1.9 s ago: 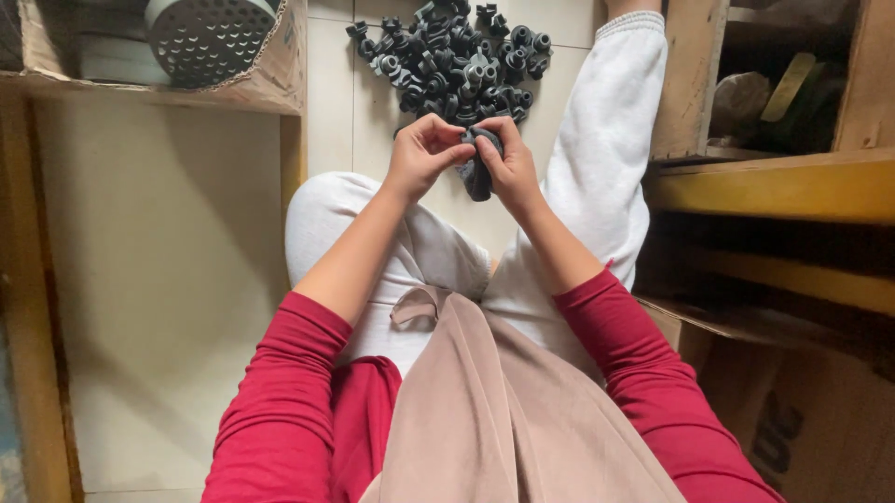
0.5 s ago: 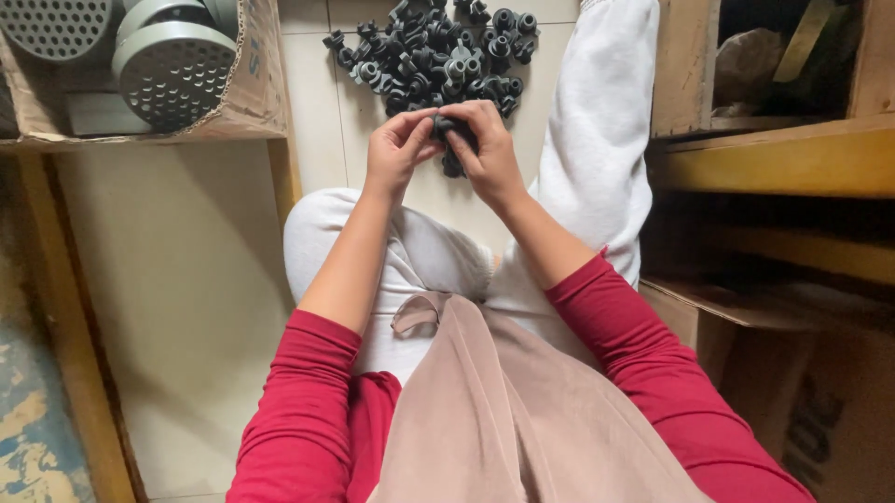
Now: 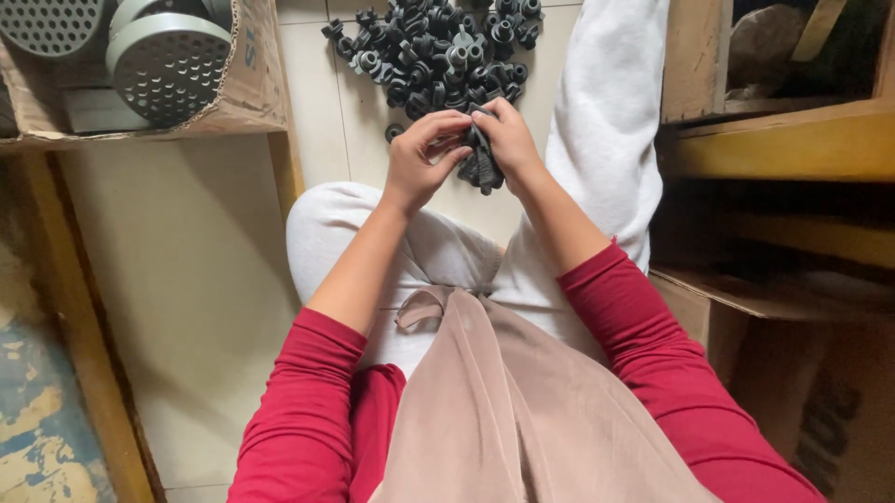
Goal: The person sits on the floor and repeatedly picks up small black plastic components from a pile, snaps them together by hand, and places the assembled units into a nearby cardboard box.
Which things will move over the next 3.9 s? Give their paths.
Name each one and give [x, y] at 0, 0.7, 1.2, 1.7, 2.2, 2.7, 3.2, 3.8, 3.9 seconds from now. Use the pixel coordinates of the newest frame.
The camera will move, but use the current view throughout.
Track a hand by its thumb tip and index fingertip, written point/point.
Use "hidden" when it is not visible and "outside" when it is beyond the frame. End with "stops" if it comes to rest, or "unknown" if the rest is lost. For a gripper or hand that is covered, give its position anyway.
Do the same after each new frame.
small dark gray plastic fitting: [468, 129] [466, 133] [457, 125] [440, 121] [442, 123] [453, 131] [459, 118] [439, 111] [433, 108]
dark gray cloth: [481, 155] [477, 156] [479, 133] [473, 131] [472, 137] [476, 134] [480, 139] [467, 132] [462, 141]
left hand: [470, 148]/[468, 125] [469, 149]/[470, 114] [466, 140]/[455, 112] [444, 134]/[429, 97] [439, 128]/[430, 110] [440, 133]/[447, 127] [447, 134]/[454, 106] [437, 125]/[428, 107] [430, 121]/[420, 104]
right hand: [476, 113]/[478, 120] [475, 114]/[472, 120] [474, 106]/[476, 100] [457, 118]/[456, 111] [458, 133]/[457, 127] [472, 131]/[463, 117] [470, 114]/[471, 109] [458, 118]/[451, 110] [454, 128]/[447, 120]

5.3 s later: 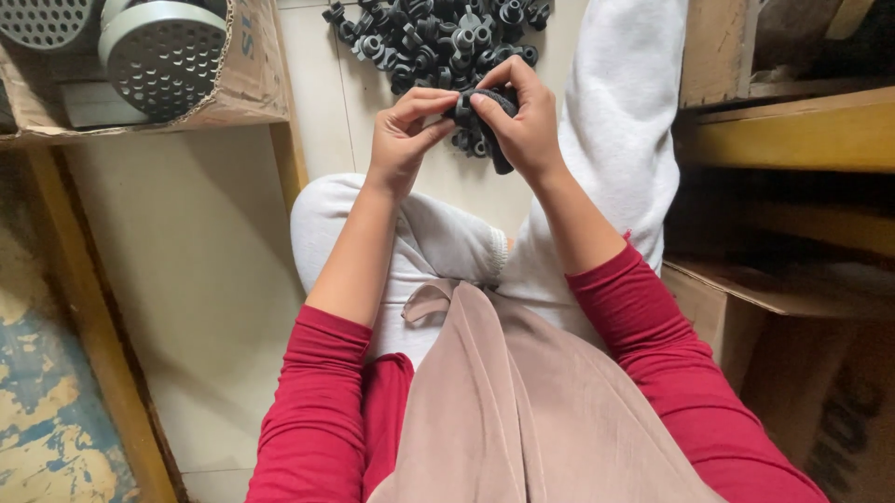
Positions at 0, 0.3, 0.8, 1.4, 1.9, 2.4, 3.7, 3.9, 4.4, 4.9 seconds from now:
small dark gray plastic fitting: [463, 108] [462, 112] [443, 102] [461, 109] [460, 103] [459, 107] [454, 96] [441, 91] [455, 105] [460, 110]
dark gray cloth: [494, 126] [497, 139] [469, 169] [493, 135] [493, 141] [487, 146] [478, 174] [483, 159] [492, 111] [489, 117]
left hand: [455, 125]/[453, 101] [455, 123]/[451, 101] [434, 111]/[433, 89] [458, 121]/[452, 102] [457, 118]/[448, 101] [457, 120]/[450, 105] [446, 104]/[447, 96] [433, 99]/[432, 81] [441, 102]/[447, 91] [448, 106]/[452, 98]
right hand: [475, 95]/[485, 95] [475, 109]/[484, 111] [449, 148]/[456, 146] [472, 104]/[480, 106] [472, 107]/[479, 110] [477, 105]/[475, 112] [458, 144]/[461, 146] [466, 122]/[464, 123] [477, 106]/[473, 94] [481, 122]/[469, 113]

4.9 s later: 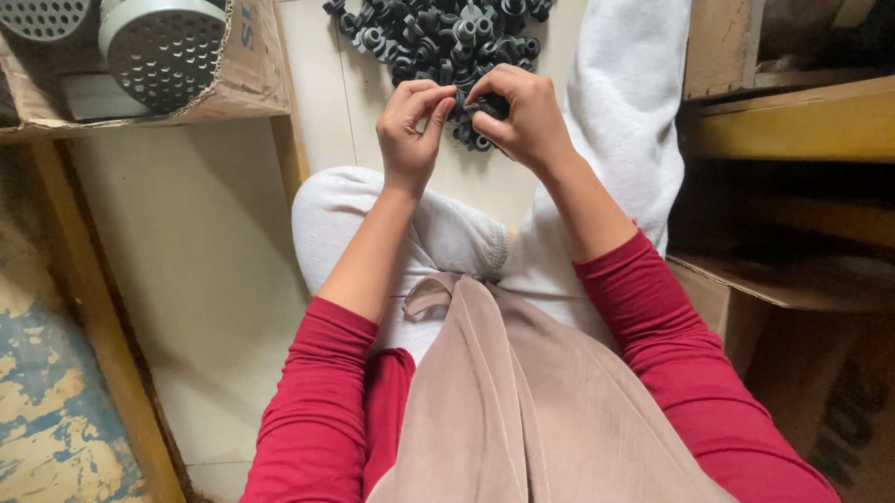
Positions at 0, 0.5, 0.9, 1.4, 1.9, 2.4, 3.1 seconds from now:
small dark gray plastic fitting: [460, 102] [461, 103] [460, 95] [454, 91] [446, 91] [450, 97] [447, 89]
dark gray cloth: [489, 109] [486, 111] [495, 101] [481, 136] [490, 95] [476, 101] [486, 93]
left hand: [449, 98]/[453, 90] [450, 99]/[454, 91] [444, 92]/[449, 79] [442, 90]/[447, 78] [428, 88]/[436, 76] [439, 98]/[438, 88] [434, 94]/[437, 77]
right hand: [482, 114]/[470, 105] [477, 117]/[468, 107] [489, 101]/[485, 91] [467, 124]/[459, 116] [481, 98]/[481, 78] [463, 107]/[480, 83] [469, 103]/[488, 66]

